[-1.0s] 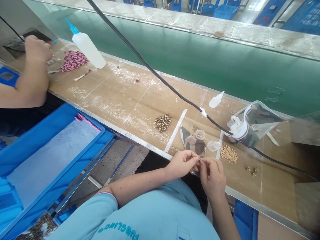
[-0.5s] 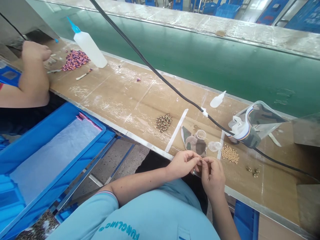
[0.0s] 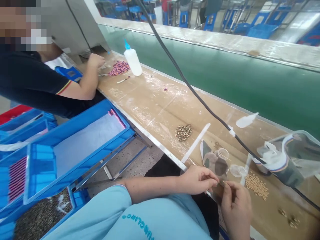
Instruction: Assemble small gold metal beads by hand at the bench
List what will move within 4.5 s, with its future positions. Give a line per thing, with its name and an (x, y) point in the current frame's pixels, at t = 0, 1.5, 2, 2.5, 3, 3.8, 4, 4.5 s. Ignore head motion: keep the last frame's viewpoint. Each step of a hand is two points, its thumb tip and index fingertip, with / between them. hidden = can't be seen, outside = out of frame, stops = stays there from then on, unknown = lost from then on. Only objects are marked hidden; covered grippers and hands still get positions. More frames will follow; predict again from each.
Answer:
small tan insert: (223, 181) (246, 172) (244, 172) (244, 172) (245, 175) (219, 176) (218, 177) hidden
left hand: (217, 181)/(218, 183) (217, 172)/(212, 170) (217, 173)/(213, 172) (217, 174)/(214, 173) (218, 174)/(214, 172) stops
right hand: (226, 186)/(224, 185) (250, 173)/(249, 177) (248, 174)/(247, 177) (249, 174)/(247, 175) (248, 177)/(247, 178) (222, 179)/(221, 183) stops

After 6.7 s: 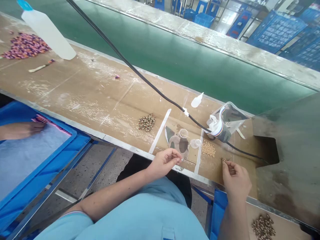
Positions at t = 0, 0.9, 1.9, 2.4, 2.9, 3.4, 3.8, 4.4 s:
right hand: (225, 160)/(225, 164) (206, 154)/(204, 155) (186, 158)/(184, 159) stops

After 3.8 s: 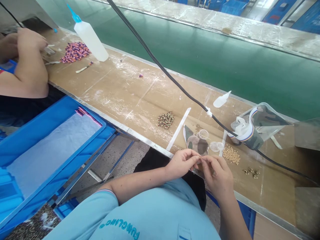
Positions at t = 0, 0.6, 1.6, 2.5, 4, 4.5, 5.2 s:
gold metal bead: hidden hidden (158, 123) (174, 133) (195, 153) (198, 155) (197, 156)
small tan insert: (201, 157) (202, 158) (211, 156) (221, 147) (225, 148) (205, 158) (200, 156)
left hand: (202, 156)/(200, 160) (202, 158)/(201, 160) (156, 124)/(158, 124) (172, 135)/(173, 134) (200, 154)/(194, 152) (199, 156)/(196, 154) (199, 157)/(195, 155)
right hand: (204, 161)/(201, 160) (204, 161)/(202, 159) (213, 160)/(213, 158) (225, 148)/(225, 151) (229, 150)/(228, 151) (208, 157)/(207, 161) (203, 159)/(202, 161)

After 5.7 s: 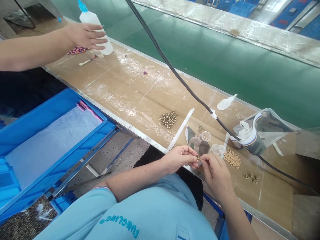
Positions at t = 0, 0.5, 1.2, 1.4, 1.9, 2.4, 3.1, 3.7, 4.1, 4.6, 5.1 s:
gold metal bead: (198, 158) (199, 158) (199, 158) (199, 158) (201, 163) (251, 179) hidden hidden hidden hidden hidden
small tan insert: hidden hidden hidden hidden hidden hidden (216, 166) (203, 160) stops
left hand: (201, 159)/(195, 156) (201, 159)/(196, 157) (201, 159)/(196, 157) (202, 159)/(196, 157) (206, 165)/(198, 160) (207, 165)/(199, 162) (208, 164)/(201, 163) (208, 162)/(202, 162) (204, 163)/(201, 163) (198, 162)/(202, 165) (200, 162)/(202, 162)
right hand: (203, 160)/(201, 162) (204, 162)/(202, 162) (204, 162)/(201, 163) (203, 162)/(200, 163) (206, 166)/(201, 165) (247, 173)/(247, 173) (218, 168)/(215, 167) (206, 163)/(203, 162) (204, 165)/(202, 164) (203, 166)/(200, 164) (206, 163)/(204, 165)

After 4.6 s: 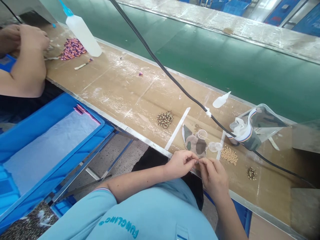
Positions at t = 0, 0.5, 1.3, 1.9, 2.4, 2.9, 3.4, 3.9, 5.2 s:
gold metal bead: hidden hidden hidden (157, 121) (190, 143) (195, 153) stops
small tan insert: (198, 159) (201, 159) (210, 156) (215, 156) (217, 151) (220, 147) (219, 147) (218, 147) (198, 156)
left hand: (195, 160)/(199, 163) (198, 160)/(200, 160) (157, 125)/(161, 125) (158, 123)/(159, 126) (192, 145)/(188, 144) (198, 154)/(194, 154) stops
right hand: (201, 164)/(198, 162) (204, 160)/(202, 163) (211, 160)/(212, 159) (216, 160)/(217, 159) (219, 154)/(218, 154) (224, 147)/(224, 150) (225, 148)/(223, 150) (227, 149)/(222, 151) (201, 157)/(200, 160)

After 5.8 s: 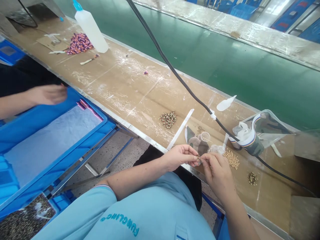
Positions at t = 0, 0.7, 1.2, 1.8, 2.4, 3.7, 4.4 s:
gold metal bead: (198, 158) (200, 160) (199, 161) (198, 162) (198, 163) (183, 148) (181, 142)
left hand: (202, 159)/(196, 155) (200, 159)/(197, 158) (196, 162)/(196, 162) (193, 163)/(196, 167) (193, 164)/(195, 166) (180, 151)/(182, 151) (177, 144)/(180, 145)
right hand: (202, 159)/(202, 161) (204, 163)/(203, 162) (204, 165)/(202, 164) (203, 166)/(200, 166) (203, 167)/(201, 167) (194, 159)/(196, 154) (197, 150)/(193, 146)

